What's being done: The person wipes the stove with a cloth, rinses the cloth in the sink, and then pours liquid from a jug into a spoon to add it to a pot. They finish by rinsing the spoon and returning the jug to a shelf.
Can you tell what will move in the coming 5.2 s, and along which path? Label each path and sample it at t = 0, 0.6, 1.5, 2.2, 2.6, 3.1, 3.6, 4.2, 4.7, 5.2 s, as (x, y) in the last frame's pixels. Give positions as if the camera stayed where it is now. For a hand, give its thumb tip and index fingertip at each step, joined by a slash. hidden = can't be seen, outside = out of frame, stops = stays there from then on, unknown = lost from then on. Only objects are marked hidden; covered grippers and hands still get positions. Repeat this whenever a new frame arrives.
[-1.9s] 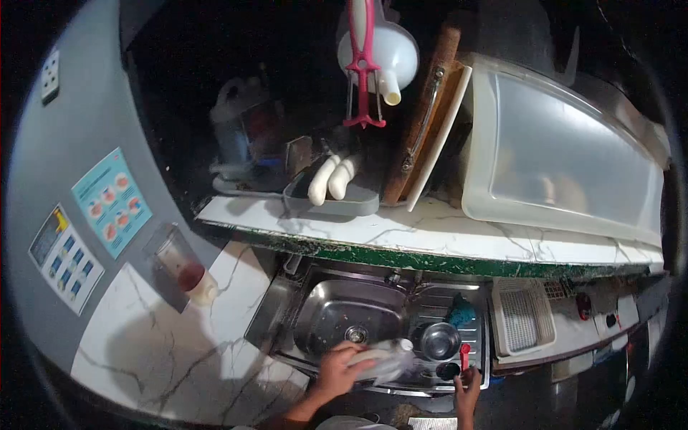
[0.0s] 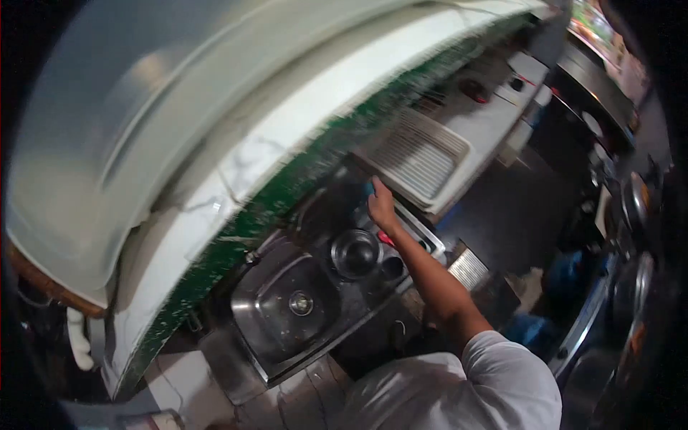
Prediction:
teal cloth: hidden outside outside (567, 424) (553, 422) (558, 416) (548, 418) (552, 414) (557, 416) (580, 405)

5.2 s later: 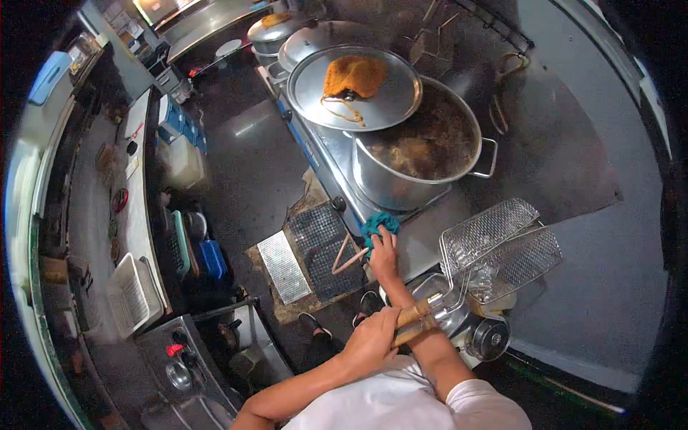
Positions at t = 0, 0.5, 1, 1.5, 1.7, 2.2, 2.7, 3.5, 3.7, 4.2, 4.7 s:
teal cloth: (378, 227) (376, 239) (407, 248) (387, 221) (368, 223) (404, 235) (413, 236) (367, 334) (369, 334) (233, 386) outside
wire fry baskets with wooden handles: (487, 260) (481, 260) (482, 260) (486, 260) (486, 260) (491, 261) (485, 252) (439, 236) (425, 245) (417, 267) (417, 267)
left hand: (395, 343)/(399, 308) (391, 341)/(395, 307) (392, 339)/(395, 304) (392, 340)/(397, 304) (392, 337)/(399, 300) (395, 335)/(403, 301) (404, 319)/(409, 287) (386, 280)/(383, 265) (386, 284)/(387, 266) (212, 366)/(224, 353) outside
right hand: (381, 243)/(377, 229) (382, 249)/(378, 239) (395, 260)/(388, 250) (384, 240)/(379, 227) (381, 231)/(375, 221) (418, 230)/(416, 225) (404, 249)/(405, 246) (373, 319)/(371, 313) (371, 325)/(367, 319) (250, 388)/(241, 386) outside/(183, 429)

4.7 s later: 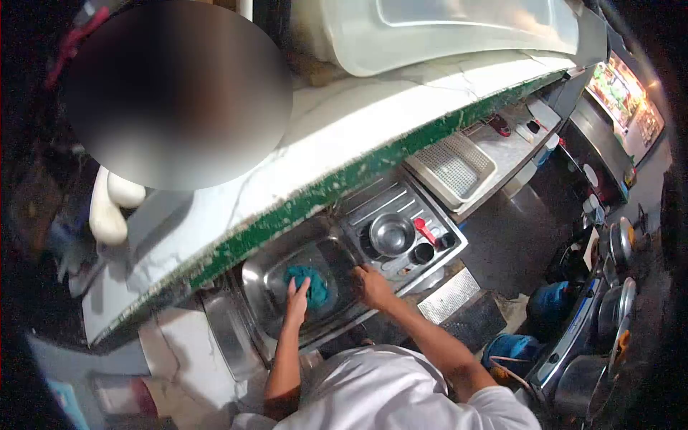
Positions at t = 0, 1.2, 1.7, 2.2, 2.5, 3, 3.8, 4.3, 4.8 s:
teal cloth: (307, 285) (302, 259) (314, 256) (304, 261) (307, 257) (330, 266) (310, 253) (308, 253) (305, 264)
left hand: (309, 276)/(299, 273) (292, 250)/(297, 249) (317, 251)/(323, 250) (311, 250)/(319, 249) (299, 250)/(308, 249) (309, 250)/(318, 252) (306, 247)/(302, 244) (300, 241)/(299, 240) (300, 240)/(292, 235)
right hand: (362, 284)/(358, 264) (312, 243)/(305, 243) (286, 256)/(292, 256) (275, 269)/(282, 275) (302, 241)/(306, 240) (279, 259)/(284, 264) (310, 233)/(310, 232) (321, 243)/(326, 230) (311, 243)/(313, 240)

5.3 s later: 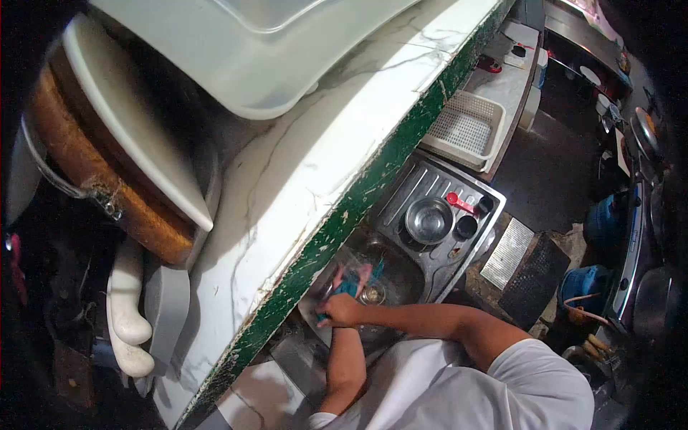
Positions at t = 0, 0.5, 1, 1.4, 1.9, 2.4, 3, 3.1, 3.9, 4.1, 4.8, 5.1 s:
teal cloth: (346, 289) (347, 276) (346, 283) (353, 279) (350, 278) (371, 269) (340, 284) (347, 286) (350, 283) (345, 293) (354, 282) (343, 277)
left hand: (342, 267)/(355, 263) (341, 266)/(353, 260) (342, 269)/(357, 268) (351, 277)/(342, 265) (308, 270)/(309, 262) (340, 256)/(351, 252) (338, 281)/(342, 275) (345, 275)/(355, 271) (341, 275)/(351, 270) (339, 279)/(351, 275) (339, 264)/(353, 259) (338, 262)/(354, 258)
right hand: (323, 316)/(322, 301) (338, 274)/(349, 274) (326, 304)/(332, 294) (349, 269)/(347, 266) (359, 253)/(356, 249) (338, 265)/(343, 260) (335, 286)/(338, 281) (320, 304)/(328, 298) (341, 275)/(347, 271) (324, 323)/(332, 313) (347, 263)/(351, 261) (337, 282)/(342, 269)

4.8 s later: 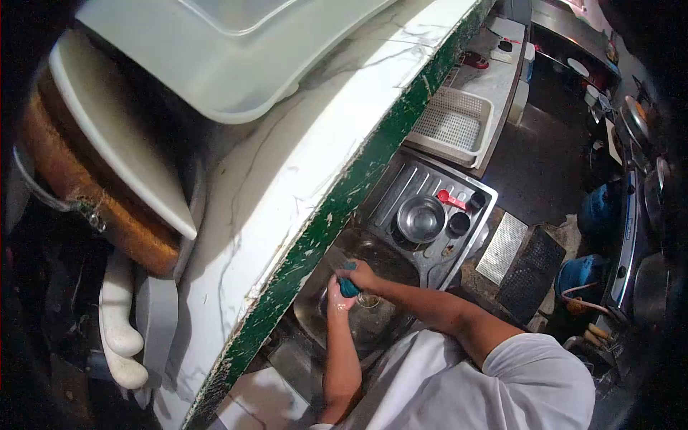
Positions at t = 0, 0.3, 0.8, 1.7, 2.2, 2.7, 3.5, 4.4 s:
left hand: (333, 267)/(347, 261) (331, 265)/(347, 260) (363, 265)/(365, 269) (342, 278)/(329, 273) (325, 271)/(323, 272) (339, 265)/(354, 261) (319, 275)/(335, 264) (339, 267)/(353, 261)
right hand: (341, 265)/(344, 263) (331, 285)/(336, 272) (336, 276)/(336, 276) (339, 252)/(340, 251) (352, 277)/(356, 265) (323, 305)/(324, 294) (330, 274)/(334, 256) (337, 273)/(346, 273)

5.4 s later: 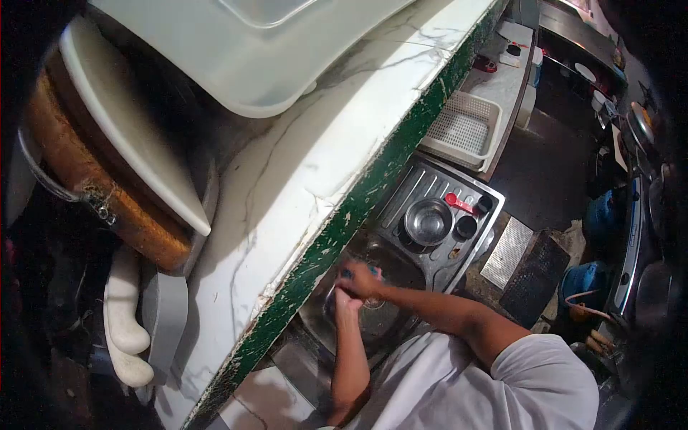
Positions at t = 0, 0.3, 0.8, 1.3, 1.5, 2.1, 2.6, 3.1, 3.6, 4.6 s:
teal cloth: (353, 276) (357, 270) (356, 280) (370, 243) (376, 227) (392, 185) stops
small steel bowl: (428, 221) (428, 221) (428, 221) (428, 221) (428, 221) (428, 221) (428, 221) (428, 221) (428, 221) (385, 286)
small black measuring cup: (483, 204) (483, 204) (483, 204) (483, 204) (483, 204) (483, 204) (480, 209) (479, 231) (397, 301) (385, 321)
larger black measuring cup: (466, 227) (466, 227) (466, 227) (466, 227) (466, 227) (466, 227) (466, 227) (464, 231) (390, 307) (383, 323)
left hand: (342, 270)/(355, 268) (341, 259)/(345, 257) (390, 281)/(386, 277) (416, 303)/(415, 286) (419, 296)/(419, 279) (387, 311)/(380, 303) (378, 323)/(373, 319) (383, 323)/(380, 318) (392, 301)/(388, 294) (381, 318)/(377, 309)
right hand: (341, 274)/(344, 267) (354, 257)/(356, 254) (336, 284)/(337, 282) (369, 292)/(374, 296) (372, 282)/(377, 284) (436, 183)/(440, 173) (481, 217)/(481, 213) (465, 243)/(464, 236) (408, 307)/(398, 296) (394, 272)/(390, 264)

